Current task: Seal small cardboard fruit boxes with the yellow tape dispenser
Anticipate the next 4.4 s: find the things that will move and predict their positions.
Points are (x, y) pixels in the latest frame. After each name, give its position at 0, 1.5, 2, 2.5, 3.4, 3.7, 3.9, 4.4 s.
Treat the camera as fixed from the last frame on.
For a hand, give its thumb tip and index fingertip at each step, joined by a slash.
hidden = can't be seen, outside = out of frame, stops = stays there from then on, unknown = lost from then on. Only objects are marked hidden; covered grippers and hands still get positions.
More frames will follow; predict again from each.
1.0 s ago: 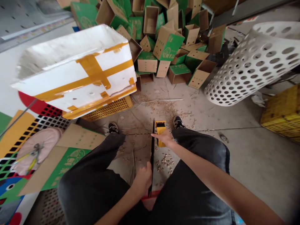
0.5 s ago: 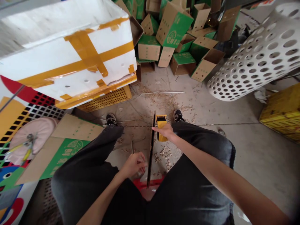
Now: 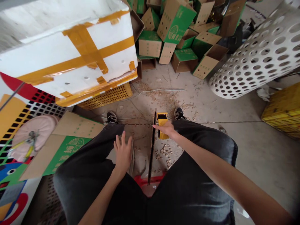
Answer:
yellow tape dispenser: (163, 124) (182, 147) (174, 139) (160, 144) (180, 126) (175, 119) (173, 124) (166, 136)
left hand: (131, 147)/(133, 141) (129, 134)/(128, 136) (129, 136)/(128, 136) (146, 144)/(144, 140) (150, 138)/(153, 136) (150, 137)/(151, 127) (149, 139)/(150, 133) (153, 134)/(152, 130)
right hand: (153, 126)/(163, 123) (179, 154)/(184, 148) (170, 148)/(170, 136) (162, 149)/(160, 139) (171, 134)/(174, 126) (171, 122)/(174, 118) (167, 127)/(171, 124) (163, 143)/(166, 134)

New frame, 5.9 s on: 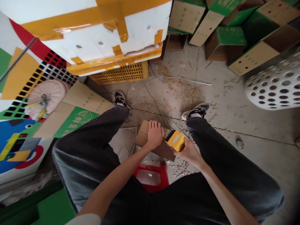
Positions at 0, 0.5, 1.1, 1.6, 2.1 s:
yellow tape dispenser: (176, 141) (173, 141) (168, 138) (168, 136) (160, 140)
left hand: (162, 127)/(160, 126) (163, 127)/(161, 126) (162, 127)/(161, 125) (162, 127)/(162, 125) (146, 124)/(150, 130)
right hand: (171, 149)/(173, 142) (171, 147)/(170, 140) (172, 133)/(170, 140) (174, 132)/(170, 139) (165, 131)/(161, 134)

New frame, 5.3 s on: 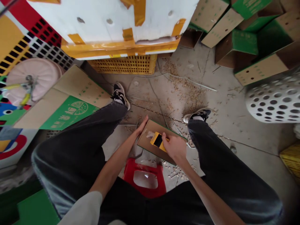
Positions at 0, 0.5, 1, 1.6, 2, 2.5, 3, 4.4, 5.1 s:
yellow tape dispenser: (159, 141) (159, 142) (159, 141) (158, 139) (158, 139) (169, 146) (170, 147) (187, 148) (242, 130)
small brown and green cardboard box: hidden hidden (160, 141) (161, 142) (161, 140) (162, 142) (162, 142) (161, 142) (166, 148)
right hand: (164, 134)/(166, 141) (165, 133)/(166, 142) (165, 133)/(166, 141) (163, 133)/(167, 139) (158, 147)/(162, 137) (172, 153)/(175, 143) (171, 155)/(175, 144) (183, 150)/(186, 147) (237, 128)/(239, 129)

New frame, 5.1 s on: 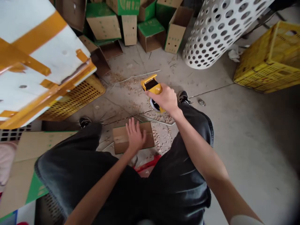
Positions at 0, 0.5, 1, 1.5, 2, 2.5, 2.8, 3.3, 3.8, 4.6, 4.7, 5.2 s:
yellow tape dispenser: (154, 91) (155, 86) (149, 90) (145, 91) (147, 92) (148, 92) (148, 92) (147, 92) stops
small brown and green cardboard box: (134, 137) (124, 129) (114, 127) (114, 126) (114, 126) (115, 125) (115, 125) (112, 125) (114, 124) (112, 125) stops
left hand: (146, 131)/(139, 123) (121, 126)/(120, 117) (105, 115)/(105, 109) (116, 119)/(105, 110) (105, 113)/(105, 109) (115, 119)/(106, 106) (119, 124)/(109, 106) (117, 126)/(106, 107) (116, 120)/(103, 108) (118, 126)/(101, 108) (118, 125)/(101, 108) unknown
right hand: (146, 92)/(156, 90) (147, 86)/(156, 85) (142, 91)/(152, 89) (138, 94)/(149, 91) (140, 94)/(150, 91) (140, 95)/(151, 92) (141, 95)/(151, 91) (141, 96)/(150, 92) stops

